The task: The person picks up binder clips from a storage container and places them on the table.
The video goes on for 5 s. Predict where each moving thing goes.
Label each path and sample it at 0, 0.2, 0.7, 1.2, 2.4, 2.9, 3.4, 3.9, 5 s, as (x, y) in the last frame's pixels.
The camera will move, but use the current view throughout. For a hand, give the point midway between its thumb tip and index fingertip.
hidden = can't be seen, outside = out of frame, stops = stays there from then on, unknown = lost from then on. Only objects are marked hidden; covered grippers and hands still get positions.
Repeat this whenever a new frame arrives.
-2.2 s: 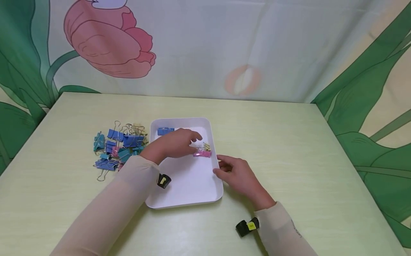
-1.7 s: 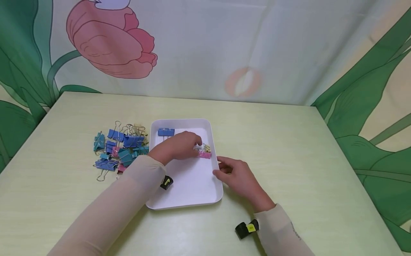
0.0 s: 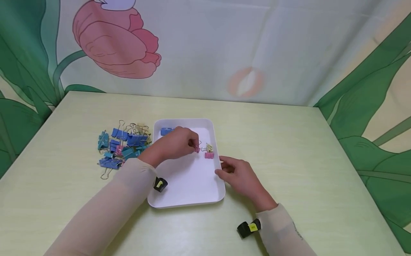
small pink binder clip: (197, 148) (195, 147) (184, 143) (151, 140) (120, 149) stops
left hand: (193, 148) (192, 147) (180, 143) (151, 139) (123, 145) (125, 143) (132, 140) (162, 144) (201, 145)

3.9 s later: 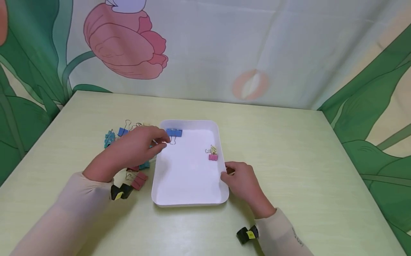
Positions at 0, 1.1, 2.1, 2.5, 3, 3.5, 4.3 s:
small yellow binder clip: (213, 150) (213, 150) (214, 153) (214, 153) (212, 152) (210, 152) (170, 135)
left hand: (168, 144) (206, 146) (211, 146) (209, 148) (207, 149) (205, 147) (167, 135)

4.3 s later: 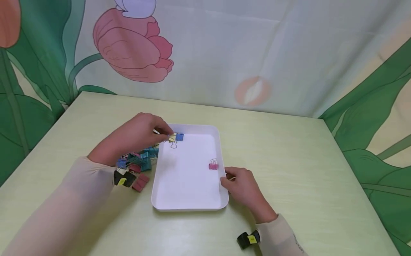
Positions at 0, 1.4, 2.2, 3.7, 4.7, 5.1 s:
small yellow binder clip: (173, 138) (140, 152) stops
left hand: (170, 137) (145, 145) (175, 147) (212, 159) (209, 161) (208, 154)

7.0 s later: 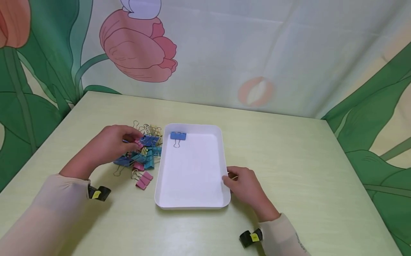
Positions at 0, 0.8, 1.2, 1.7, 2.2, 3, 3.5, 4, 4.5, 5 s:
large blue binder clip: (178, 137) (178, 137) (178, 137) (178, 137) hidden hidden hidden hidden hidden (187, 125)
left hand: (144, 140) (148, 141) (154, 141) (169, 135) (192, 133) (186, 135) (188, 136) (190, 136) (197, 137) (188, 131)

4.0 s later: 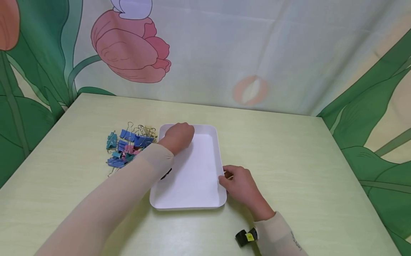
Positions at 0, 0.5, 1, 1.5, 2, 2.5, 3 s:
large blue binder clip: hidden hidden (181, 125) (161, 126) (150, 130) (141, 142) (143, 148)
left hand: (185, 136) (192, 137) (182, 131) (165, 128) (152, 129) (146, 135) (143, 139)

